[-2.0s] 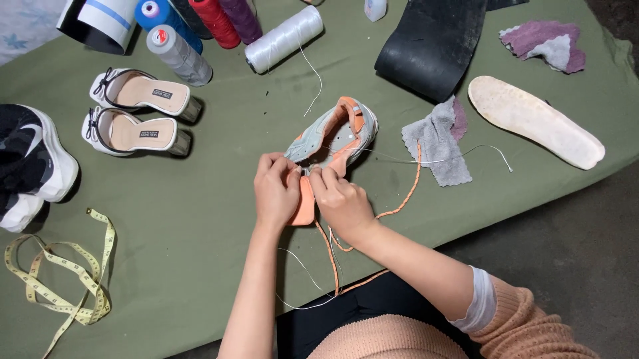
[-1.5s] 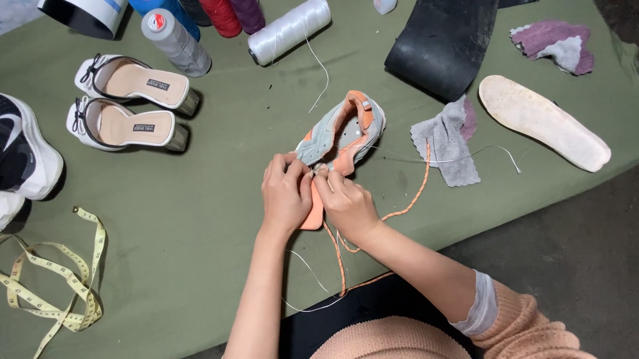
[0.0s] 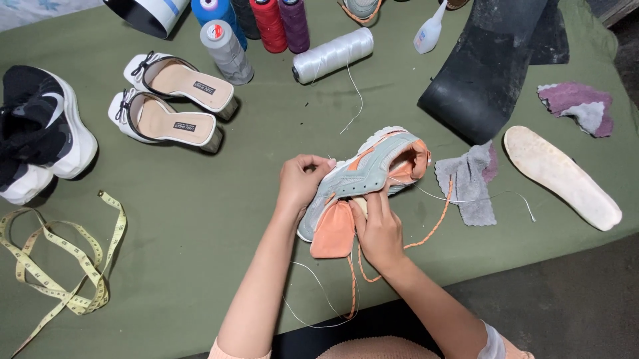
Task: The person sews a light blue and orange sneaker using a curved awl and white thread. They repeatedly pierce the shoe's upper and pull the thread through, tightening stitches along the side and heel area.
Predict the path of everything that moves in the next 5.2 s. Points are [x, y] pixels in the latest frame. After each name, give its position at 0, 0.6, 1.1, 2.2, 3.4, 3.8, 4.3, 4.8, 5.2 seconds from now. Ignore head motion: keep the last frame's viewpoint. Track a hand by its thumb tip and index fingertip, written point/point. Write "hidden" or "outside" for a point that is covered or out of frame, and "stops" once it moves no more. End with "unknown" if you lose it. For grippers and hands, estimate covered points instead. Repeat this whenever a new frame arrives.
light blue and orange sneaker: [359, 184] [359, 182] [373, 187] [384, 190] [381, 186] [385, 188] [391, 193] [397, 199] [399, 199]
wooden-handled awl: [360, 204] [363, 206] [383, 223] [378, 226] [373, 216] [376, 218] [385, 225] [393, 233] [391, 237]
length of white thread: [316, 281] [316, 275] [319, 277] [289, 273] stops
left hand: [334, 167]/[333, 164] [332, 169]/[330, 166] [343, 186]/[344, 177] [357, 205]/[339, 181] [345, 190]/[338, 177] [347, 192]/[339, 181] [355, 195]/[347, 182] [360, 199]/[352, 184] [358, 205]/[351, 189]
right hand: [350, 202]/[361, 194] [351, 204]/[358, 200] [368, 214]/[371, 207] [365, 216]/[374, 214] [373, 221]/[379, 204] [374, 228]/[379, 209] [385, 236]/[381, 214] [399, 241]/[389, 223] [394, 248]/[386, 225]

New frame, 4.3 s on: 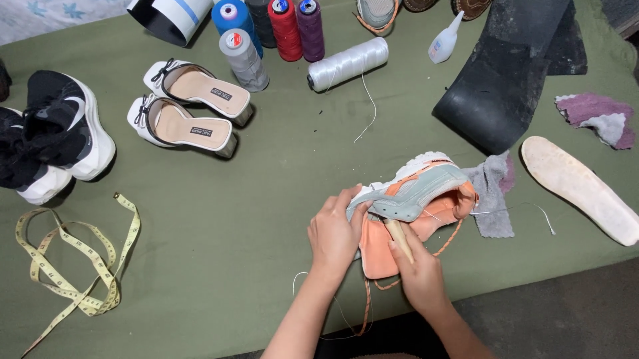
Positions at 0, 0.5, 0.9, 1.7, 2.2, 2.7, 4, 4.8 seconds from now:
light blue and orange sneaker: [404, 201] [412, 208] [413, 208] [379, 187] [339, 158] [362, 176] [373, 170] [374, 170]
wooden-handled awl: [397, 234] [404, 243] [403, 246] [386, 232] [442, 237] [456, 219] [397, 216] [395, 214]
left hand: [367, 203]/[359, 190] [373, 207]/[365, 192] [370, 213]/[363, 197] [343, 199]/[335, 185] [309, 176]/[295, 159] [355, 200]/[331, 176] [343, 192]/[337, 178] [348, 185]/[345, 176]
right hand: [397, 245]/[393, 222] [412, 250]/[400, 232] [407, 258]/[398, 234] [392, 245]/[379, 224] [440, 249]/[432, 227] [456, 226]/[458, 209] [398, 217]/[391, 200] [398, 216]/[394, 200]

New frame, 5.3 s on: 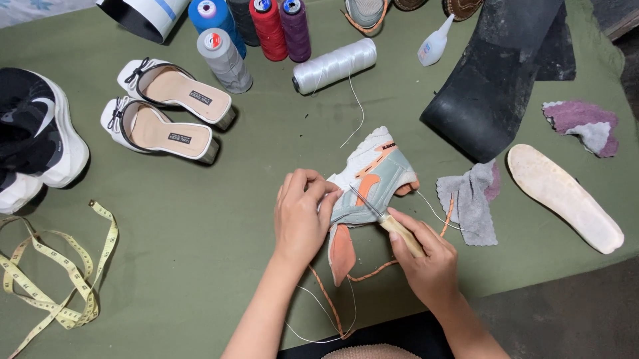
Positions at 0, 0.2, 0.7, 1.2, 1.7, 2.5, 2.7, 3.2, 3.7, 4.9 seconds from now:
light blue and orange sneaker: [361, 187] [363, 187] [361, 192] [365, 194] [317, 179] [318, 183] [318, 183] [321, 188] [321, 189] [325, 198]
wooden-handled awl: [394, 227] [391, 228] [391, 228] [416, 238] [391, 243] [409, 217] [423, 230] stops
length of white thread: [316, 297] [315, 297] [309, 294] [311, 296] [305, 293] [304, 292] [306, 294] [306, 293] [310, 295] [268, 230]
left hand: [336, 191]/[333, 194] [333, 191]/[333, 193] [331, 185]/[324, 193] [339, 197]/[329, 189] [286, 164]/[285, 173] [284, 171]/[281, 175] [286, 173]/[286, 178] [286, 175]/[287, 180] [283, 174]/[277, 169] [251, 252]/[241, 263]
right hand: [396, 232]/[393, 214] [395, 232]/[390, 214] [394, 234]/[386, 215] [418, 245]/[417, 229] [388, 250]/[392, 235] [393, 227]/[396, 215] [327, 231]/[326, 214] [338, 229]/[339, 212] [341, 233]/[341, 240] [332, 209]/[350, 225]

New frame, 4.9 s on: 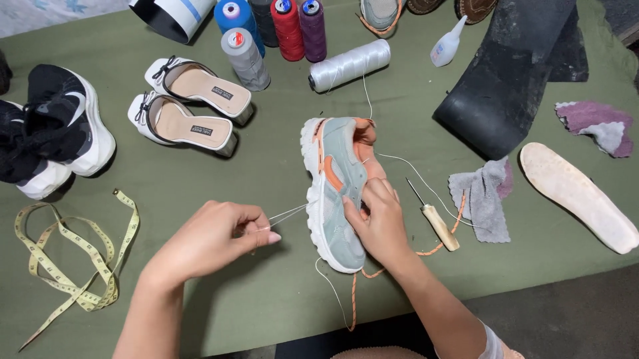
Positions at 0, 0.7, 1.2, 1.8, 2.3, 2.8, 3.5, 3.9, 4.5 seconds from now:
light blue and orange sneaker: [339, 189] [342, 194] [332, 198] [333, 198] [321, 203] [322, 202] [356, 190] [351, 191] [329, 197]
length of white thread: [286, 214] [235, 269] [206, 270] [175, 270] [175, 252] [195, 246] [256, 247] [234, 231] [219, 211]
left hand: [270, 234]/[260, 245] outside/[179, 311] unknown
right hand: [346, 200]/[364, 216] [354, 200]/[360, 207] [346, 202]/[352, 211] [348, 203]/[349, 206] [324, 209]/[336, 220] [326, 210]/[341, 224] [374, 194]/[368, 195] [368, 196]/[364, 201] [340, 210]/[353, 224]

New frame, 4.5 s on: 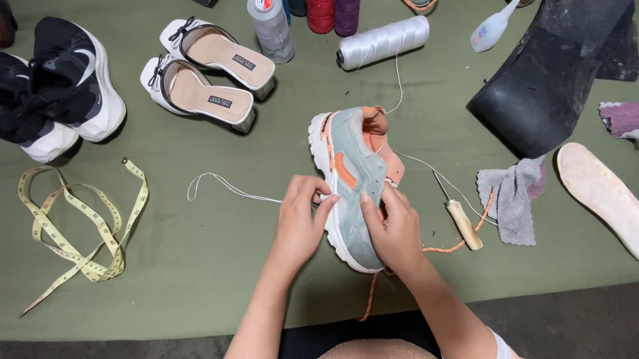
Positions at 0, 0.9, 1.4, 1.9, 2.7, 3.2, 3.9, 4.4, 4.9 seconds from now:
light blue and orange sneaker: [351, 184] [332, 195] [342, 198] [375, 188] [374, 191] [340, 197] [340, 197] [355, 200] [362, 211]
length of white thread: [235, 189] [230, 191] [238, 196] [307, 211] [224, 218] [198, 221] stops
left hand: [334, 200]/[327, 195] [294, 213]/[295, 216] [312, 220]/[311, 221] [294, 208]/[301, 234] [113, 234]/[98, 227] [316, 221]/[312, 199] [318, 219]/[319, 192] [337, 217]/[327, 190] [326, 223]/[328, 229]
right hand: [363, 198]/[375, 214] [315, 261]/[312, 253] [335, 223]/[353, 208] [396, 196]/[398, 204] [400, 198]/[405, 210] [340, 259]/[328, 241] [349, 208]/[334, 189] [358, 222]/[355, 215] [358, 236]/[350, 233]

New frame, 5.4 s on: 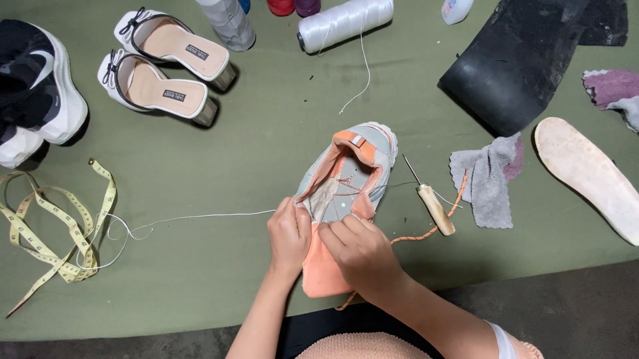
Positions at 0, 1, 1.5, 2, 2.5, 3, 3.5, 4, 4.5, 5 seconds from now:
light blue and orange sneaker: [343, 199] [354, 209] [355, 212] [355, 212] [354, 205] [361, 189] [358, 199] [361, 192] [369, 187] [367, 186]
wooden-handled awl: [432, 204] [432, 204] [432, 204] [432, 204] [432, 204] [432, 204] [454, 204] [476, 204] [405, 228] [399, 227]
left hand: [296, 206]/[299, 221] [318, 211]/[324, 199] [322, 213]/[322, 204] [341, 232]/[319, 196] [333, 223]/[339, 213] [349, 246]/[338, 218] [351, 238]/[316, 187] [337, 207]/[322, 175] [347, 202]/[336, 175] [348, 201]/[336, 178]
right hand: [327, 225]/[332, 239] [345, 227]/[339, 233] [403, 241]/[398, 223] unknown

